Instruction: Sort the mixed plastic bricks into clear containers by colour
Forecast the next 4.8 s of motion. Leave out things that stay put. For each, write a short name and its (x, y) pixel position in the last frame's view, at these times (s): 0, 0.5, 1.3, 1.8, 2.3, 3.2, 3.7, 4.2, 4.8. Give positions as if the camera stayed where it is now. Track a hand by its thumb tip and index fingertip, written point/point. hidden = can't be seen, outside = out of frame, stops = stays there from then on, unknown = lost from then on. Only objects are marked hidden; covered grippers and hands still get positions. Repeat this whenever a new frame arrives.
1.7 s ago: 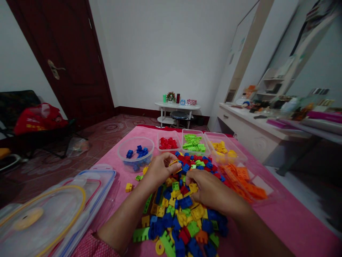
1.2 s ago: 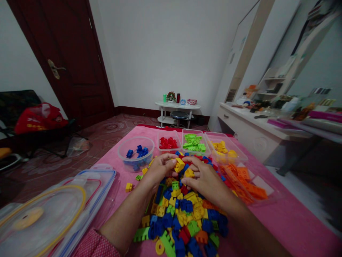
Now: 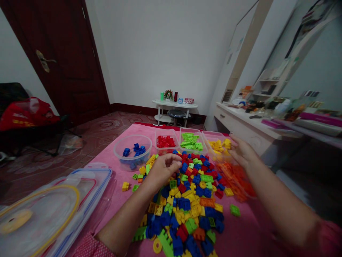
bunch of green bricks: (206, 178) (207, 179) (200, 165) (201, 167) hidden hidden hidden hidden hidden
bunch of green bricks: hidden hidden hidden hidden hidden hidden (192, 171) (197, 175) (185, 169)
left hand: (184, 163)/(182, 162) (192, 199)/(191, 184) (182, 167)/(182, 168) (181, 171)/(183, 162) (181, 174)/(182, 167) (181, 174)/(184, 174) (182, 185)/(183, 180) (183, 179)/(182, 175) (182, 160)/(178, 158)
right hand: (228, 134)/(227, 135) (209, 185)/(203, 173) (200, 165)/(195, 160) (204, 160)/(202, 159) (200, 121)/(199, 122) (195, 171)/(188, 165) (191, 180)/(189, 172) (190, 168)/(193, 165) (178, 173)/(172, 162)

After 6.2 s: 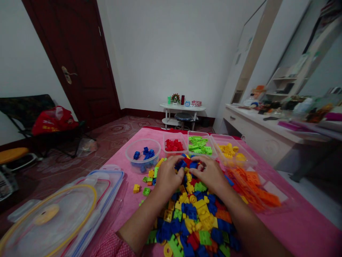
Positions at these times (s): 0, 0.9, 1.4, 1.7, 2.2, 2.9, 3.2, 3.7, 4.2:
bunch of blue bricks: (187, 164) (152, 153) hidden hidden hidden hidden hidden hidden hidden
bunch of blue bricks: hidden hidden (167, 178) (168, 164) (176, 166) (172, 166) (178, 167) (174, 166) (150, 152)
left hand: (182, 170)/(186, 160) (160, 148)/(160, 143) (165, 184)/(172, 180) (175, 168)/(175, 167) (179, 155)/(181, 163) (175, 151)/(179, 160) (181, 155)/(183, 161) (180, 153)/(181, 158) (155, 151)/(151, 143)
right hand: (192, 168)/(191, 160) (188, 167)/(184, 164) (182, 211)/(181, 196) (188, 209)/(187, 200) (183, 176)/(180, 175) (190, 191)/(181, 186) (191, 175)/(188, 168) (192, 165)/(190, 157) (213, 154)/(211, 148)

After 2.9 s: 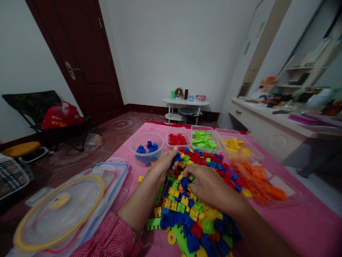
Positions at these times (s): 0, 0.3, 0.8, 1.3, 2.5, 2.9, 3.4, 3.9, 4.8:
bunch of blue bricks: (176, 159) (182, 161) (178, 159) (153, 146) hidden hidden hidden hidden hidden
left hand: (179, 145)/(182, 154) (185, 148)/(186, 155) (184, 146)/(185, 151) (158, 144)/(155, 136) (186, 175)/(192, 164) (180, 170)/(190, 164) (198, 186)/(199, 179) (183, 172)/(189, 167) (186, 162)/(187, 164)
right hand: (194, 183)/(185, 178) (195, 168)/(192, 161) (196, 158)/(194, 150) (218, 148)/(215, 141) (216, 170)/(207, 162) (221, 175)/(213, 172) (209, 169)/(198, 165) (198, 170)/(192, 166) (198, 176)/(193, 177)

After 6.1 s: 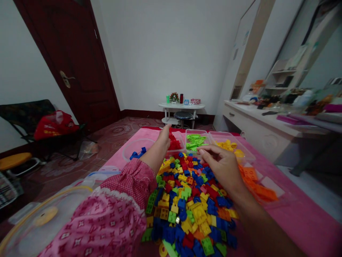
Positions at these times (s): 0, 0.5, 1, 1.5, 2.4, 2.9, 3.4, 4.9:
right hand: (202, 151)/(198, 151) (207, 166)/(200, 162) (211, 187)/(204, 181) (193, 185)/(192, 175) (196, 181)/(188, 172) (195, 164)/(193, 157) (192, 158)/(190, 152) (185, 186)/(178, 173)

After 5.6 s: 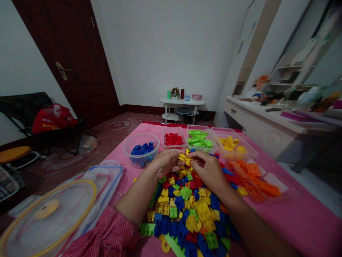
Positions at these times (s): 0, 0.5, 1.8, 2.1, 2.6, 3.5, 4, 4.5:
bunch of yellow bricks: (184, 159) (187, 162) (226, 150) hidden hidden hidden hidden hidden
pile of mixed plastic bricks: (188, 202) (188, 202) (188, 202) (188, 202) (188, 202) (190, 185) (193, 188) (194, 192)
left hand: (182, 152)/(186, 153) (188, 148)/(195, 149) (189, 152)/(190, 153) (189, 154)/(190, 154) (184, 152)/(186, 152) (171, 132)/(172, 131) (173, 140)/(176, 140) (159, 163)/(163, 158)
right hand: (194, 163)/(187, 159) (193, 164)/(184, 156) (231, 145)/(230, 141) (244, 137)/(242, 136) (194, 213)/(185, 188) (127, 221)/(123, 213) (170, 182)/(170, 183) (195, 173)/(196, 164)

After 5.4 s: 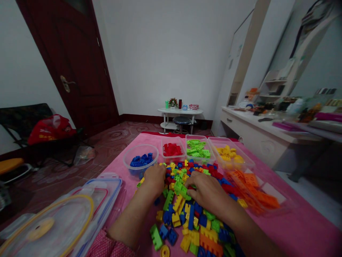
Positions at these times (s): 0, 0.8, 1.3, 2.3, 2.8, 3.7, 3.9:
bunch of green bricks: (183, 190) (184, 172) (185, 171) (187, 171) (173, 160) (187, 170) (190, 170)
left hand: (158, 177)/(163, 171) (176, 161)/(181, 160) (175, 152)/(183, 161) (191, 162)/(190, 167) (173, 147)/(176, 162) (189, 163)/(189, 167) (193, 167)/(191, 173)
right hand: (193, 190)/(188, 190) (196, 177)/(192, 179) (193, 171)/(191, 173) (192, 169)/(191, 176) (193, 163)/(189, 167) (185, 180)/(182, 160) (189, 177)/(184, 163)

